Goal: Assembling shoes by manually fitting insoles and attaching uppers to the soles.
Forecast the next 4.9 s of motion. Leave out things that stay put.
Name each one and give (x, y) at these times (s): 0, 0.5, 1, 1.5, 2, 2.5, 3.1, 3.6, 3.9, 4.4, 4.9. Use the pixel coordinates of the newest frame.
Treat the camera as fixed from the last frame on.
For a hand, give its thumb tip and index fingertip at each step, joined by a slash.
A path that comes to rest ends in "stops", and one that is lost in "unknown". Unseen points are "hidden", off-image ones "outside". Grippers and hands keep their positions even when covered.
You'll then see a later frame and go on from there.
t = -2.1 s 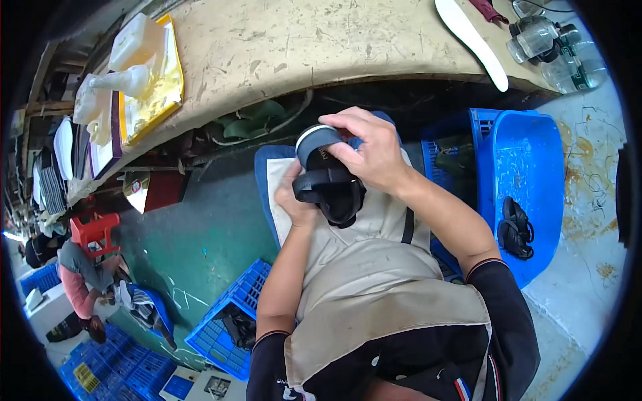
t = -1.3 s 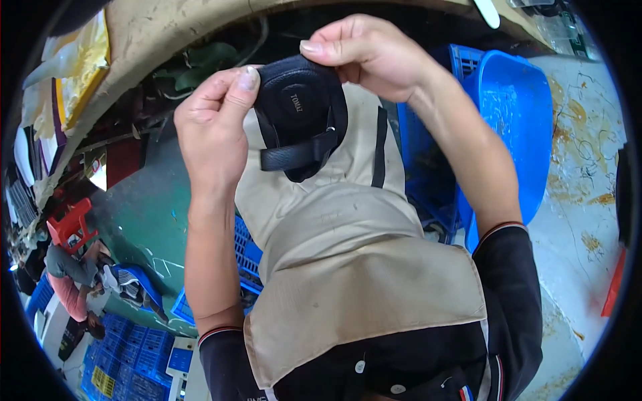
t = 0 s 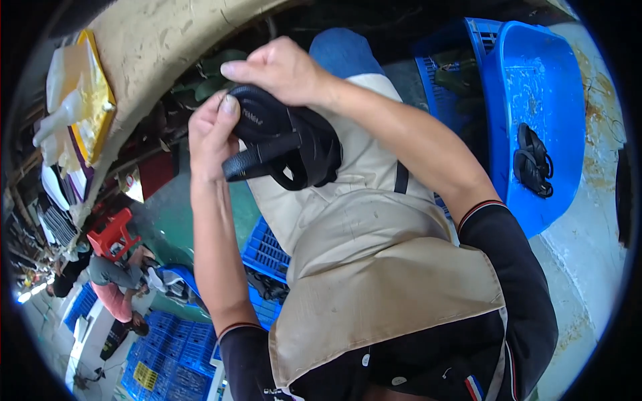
black cross-strap sandal: (284, 137) (281, 146) (285, 140) (317, 131) (324, 127) (349, 123) (367, 135) (372, 138) (371, 139) (354, 137) (325, 196)
left hand: (235, 103)/(245, 99) (223, 118)/(235, 108) (230, 109)/(243, 102) (282, 69)/(288, 108) (290, 70)/(301, 104) (302, 92)/(327, 111) (341, 140)/(346, 136) (352, 132)/(358, 127) (356, 131)/(358, 121) (327, 149)/(334, 138) (280, 139)/(285, 152)
right hand: (230, 72)/(269, 92) (247, 93)/(284, 112) (259, 93)/(284, 114) (304, 109)/(310, 107) (310, 102)/(314, 95) (351, 92)/(352, 88) (378, 100)/(374, 97) (385, 113)/(379, 105) (380, 119)/(373, 110) (348, 126)/(346, 116) (312, 176)/(318, 158)

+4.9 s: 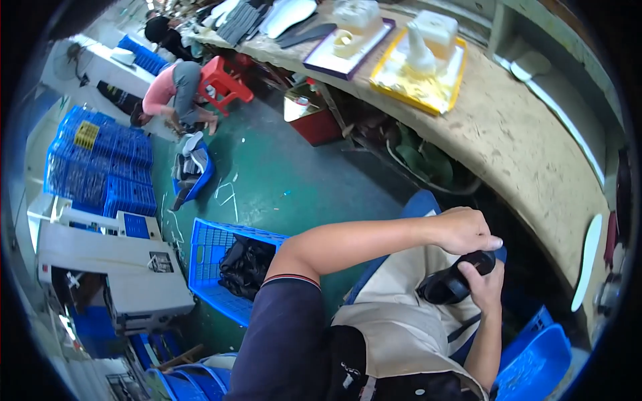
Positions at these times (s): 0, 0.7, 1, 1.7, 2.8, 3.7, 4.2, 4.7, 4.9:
black cross-strap sandal: (453, 281) (448, 281) (466, 219) (453, 246) (449, 243) (425, 244) (414, 250) (449, 252) (463, 257)
left hand: (485, 242)/(472, 246) (475, 255)/(471, 240) (454, 166)/(432, 170) (452, 213)/(465, 200) (459, 198)/(462, 203) (407, 181)/(425, 203) (377, 187)/(409, 214) (431, 183)/(448, 211) (476, 207)/(477, 229)
right hand: (463, 267)/(469, 265) (454, 259)/(458, 254) (484, 249)/(484, 229) (475, 221)/(478, 210) (473, 202)/(471, 226) (444, 206)/(439, 231) (433, 237)/(428, 253) (466, 231)/(460, 222) (464, 241)/(470, 222)

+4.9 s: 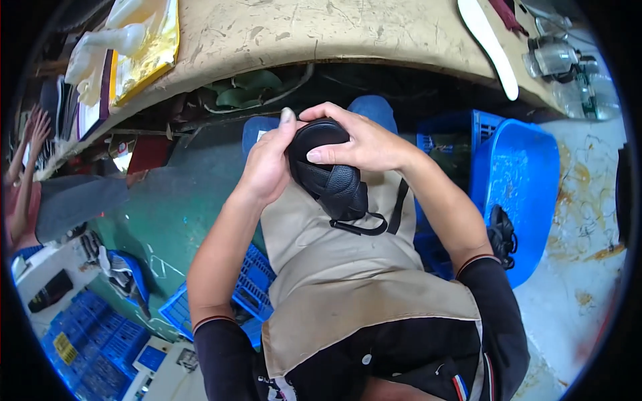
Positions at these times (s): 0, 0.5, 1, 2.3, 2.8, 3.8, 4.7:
black cross-strap sandal: (331, 172) (327, 176) (362, 196) (353, 179) (359, 205) (363, 177) (372, 173)
left hand: (291, 109)/(320, 127) (304, 118)/(304, 127) (337, 153)/(340, 146) (295, 172)/(299, 175) (328, 152)/(338, 169) (334, 120)/(336, 144) (341, 139)/(350, 155)
right hand: (315, 155)/(307, 124) (318, 154)/(319, 143) (367, 151)/(364, 138) (345, 138)/(323, 124) (349, 182)/(339, 165) (364, 141)/(354, 140) (375, 133)/(364, 134)

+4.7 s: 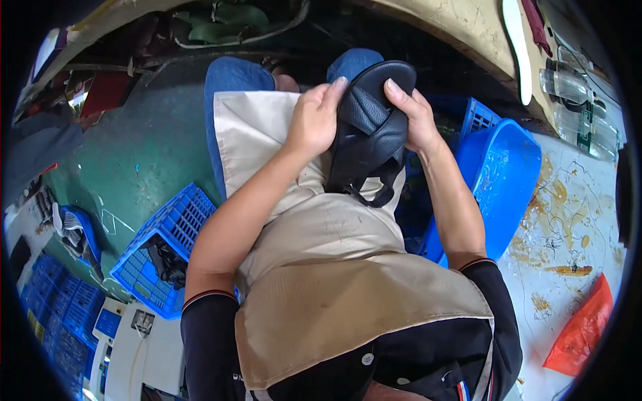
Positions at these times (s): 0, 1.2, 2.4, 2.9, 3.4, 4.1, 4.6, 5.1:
black cross-strap sandal: (369, 130) (379, 137) (380, 130) (362, 126) (337, 119) (270, 97) (277, 112) (296, 107)
left hand: (338, 84)/(343, 105) (352, 118)/(340, 133) (349, 116)/(347, 129) (348, 28)/(354, 43) (325, 37)/(325, 56) (234, 48)/(249, 44) (214, 71)/(250, 65) (242, 79)/(269, 75)
right hand: (387, 85)/(369, 84) (417, 90)/(392, 92) (400, 95)/(381, 92) (374, 89)/(357, 91) (335, 82)/(331, 100) (295, 66)/(288, 52) (280, 40)/(283, 79) (318, 101)/(315, 51)

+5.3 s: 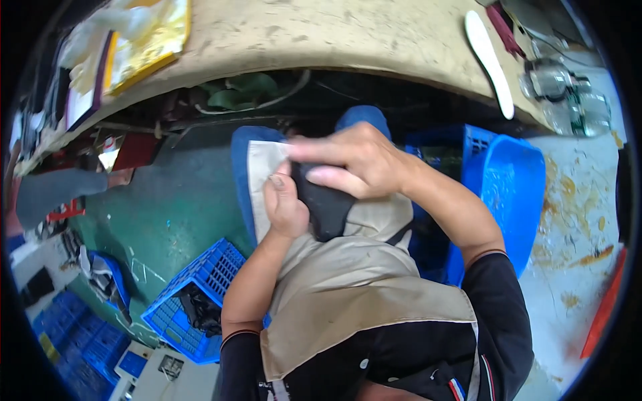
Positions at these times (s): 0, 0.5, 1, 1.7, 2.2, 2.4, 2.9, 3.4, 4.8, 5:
black cross-strap sandal: (323, 195) (298, 185) (311, 156) (292, 213) (294, 201) (298, 198) (317, 187) (307, 184) (298, 210) (311, 209)
left hand: (278, 171)/(305, 157) (258, 161)/(265, 181) (250, 206)/(259, 195) (247, 176)/(253, 193) (257, 178)/(272, 182) (265, 176)/(278, 173) (306, 183)/(302, 167) (283, 216)/(275, 178) (281, 228)/(279, 202) (300, 227)/(293, 208)
right hand: (329, 186)/(303, 145) (339, 160)/(317, 147) (378, 90)/(348, 114) (285, 177)/(298, 197) (294, 165)/(302, 189) (300, 162)/(307, 187) (318, 129)/(317, 143) (338, 166)/(329, 166) (327, 217)/(326, 214) (339, 214)/(345, 212)

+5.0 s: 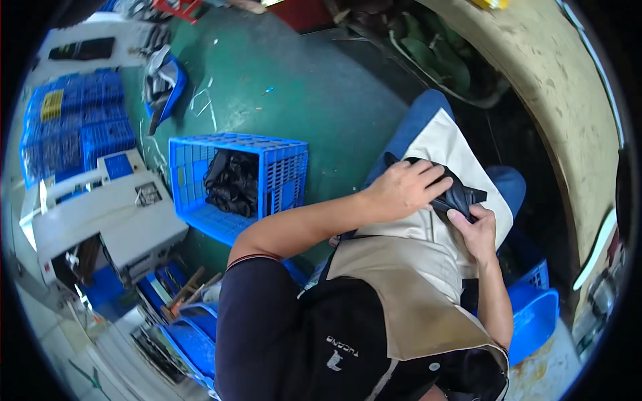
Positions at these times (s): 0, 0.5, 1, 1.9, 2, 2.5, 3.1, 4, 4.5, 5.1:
black sandal with white underside: (484, 340) (484, 340) (484, 340) (476, 332) (483, 333) (508, 317) (513, 341) (516, 185) (473, 193) (475, 194)
left hand: (432, 195)/(446, 178) (441, 208)/(456, 192) (284, 141)/(280, 113) (517, 196)/(526, 194) (532, 254)/(542, 247) (497, 333)/(500, 333) (528, 334)/(529, 330) (500, 140)/(494, 105) (465, 153)/(468, 139) (477, 156)/(484, 143)
right hand: (453, 214)/(456, 217) (460, 220)/(465, 224) (465, 195)/(465, 186) (494, 305)/(494, 307) (497, 297)/(498, 299) (486, 325)/(486, 322) (522, 334)/(522, 334) (556, 180)/(566, 151) unknown

